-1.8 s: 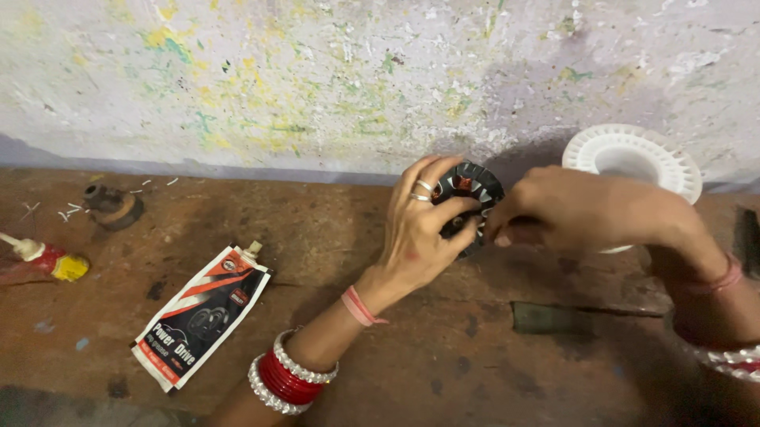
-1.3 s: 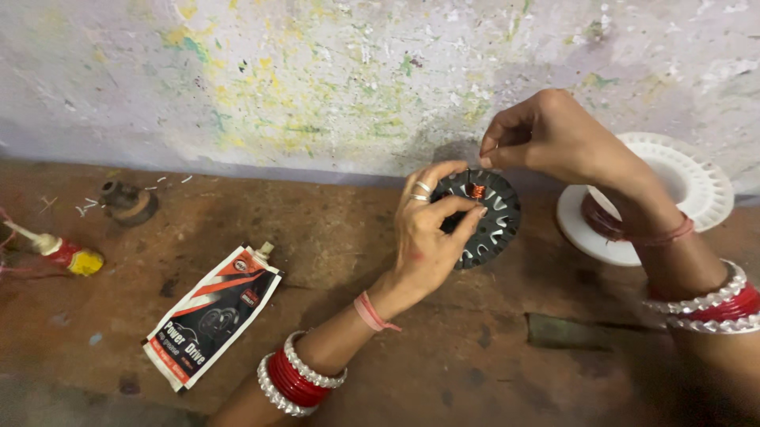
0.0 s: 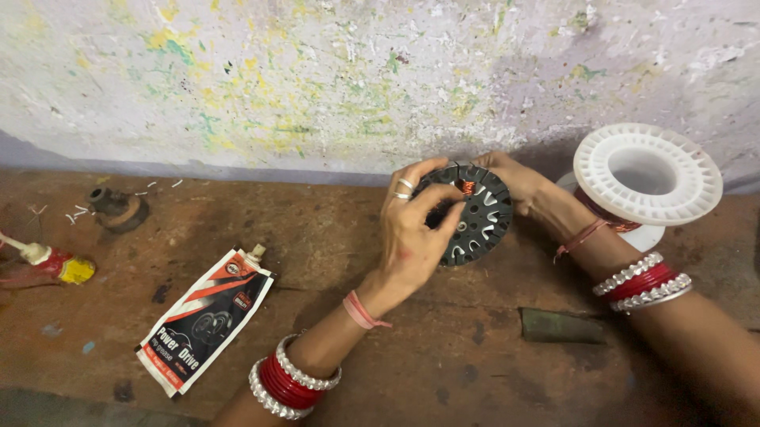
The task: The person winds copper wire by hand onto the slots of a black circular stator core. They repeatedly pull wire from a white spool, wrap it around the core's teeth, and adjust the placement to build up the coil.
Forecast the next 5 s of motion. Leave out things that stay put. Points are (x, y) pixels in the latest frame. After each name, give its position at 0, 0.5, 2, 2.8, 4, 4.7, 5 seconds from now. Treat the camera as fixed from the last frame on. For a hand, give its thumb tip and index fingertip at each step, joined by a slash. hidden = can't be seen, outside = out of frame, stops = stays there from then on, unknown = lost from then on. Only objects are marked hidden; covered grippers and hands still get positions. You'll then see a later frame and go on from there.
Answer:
left hand: (461, 208)/(457, 195) (462, 199)/(467, 174) (463, 195)/(463, 161) (464, 196)/(460, 164) (457, 193)/(450, 161) stops
right hand: (463, 175)/(456, 182) (462, 181)/(460, 191) (459, 187)/(447, 181) (458, 174)/(461, 183) (491, 152)/(493, 154) (490, 192)/(495, 188) (493, 195)/(507, 204)

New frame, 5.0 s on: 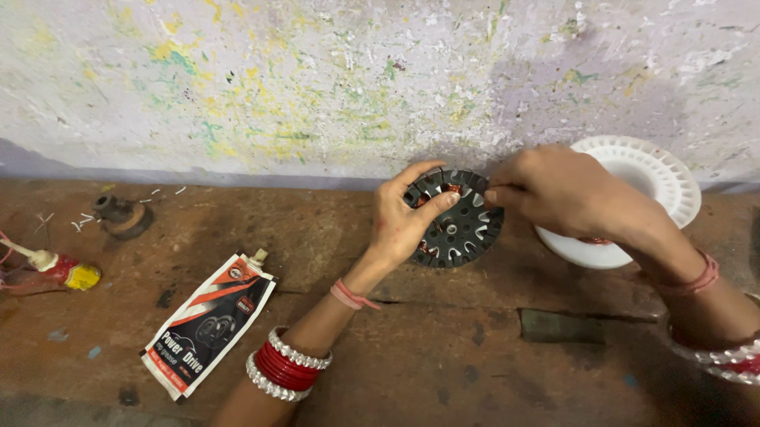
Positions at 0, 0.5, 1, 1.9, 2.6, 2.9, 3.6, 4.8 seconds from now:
white spool of copper wire: (620, 199) (620, 199) (620, 199) (633, 208) (650, 195) stops
left hand: (453, 199)/(444, 167) (458, 200)/(450, 167) (460, 210)/(466, 194) (470, 225)/(457, 223) (472, 219)/(461, 212) (464, 207)/(456, 211) (457, 199)/(436, 174) (455, 202)/(442, 168)
right hand: (491, 199)/(504, 208) (478, 207)/(473, 209) (490, 213)/(484, 216) (594, 213)/(589, 138) (638, 225)/(625, 152) (502, 198)/(486, 170) (452, 150)/(458, 145) (455, 181)/(463, 181)

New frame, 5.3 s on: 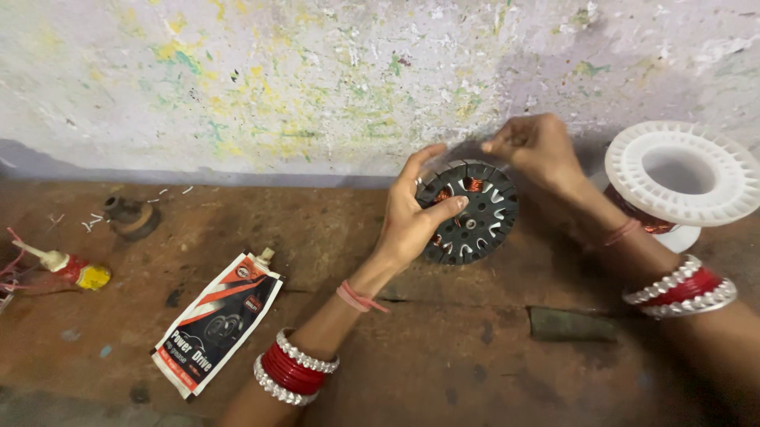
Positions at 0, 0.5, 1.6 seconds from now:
left hand: (462, 204)/(445, 151) (461, 201)/(456, 168) (461, 198)/(453, 166)
right hand: (486, 148)/(494, 149) (521, 145)/(526, 146) (516, 191)/(502, 191)

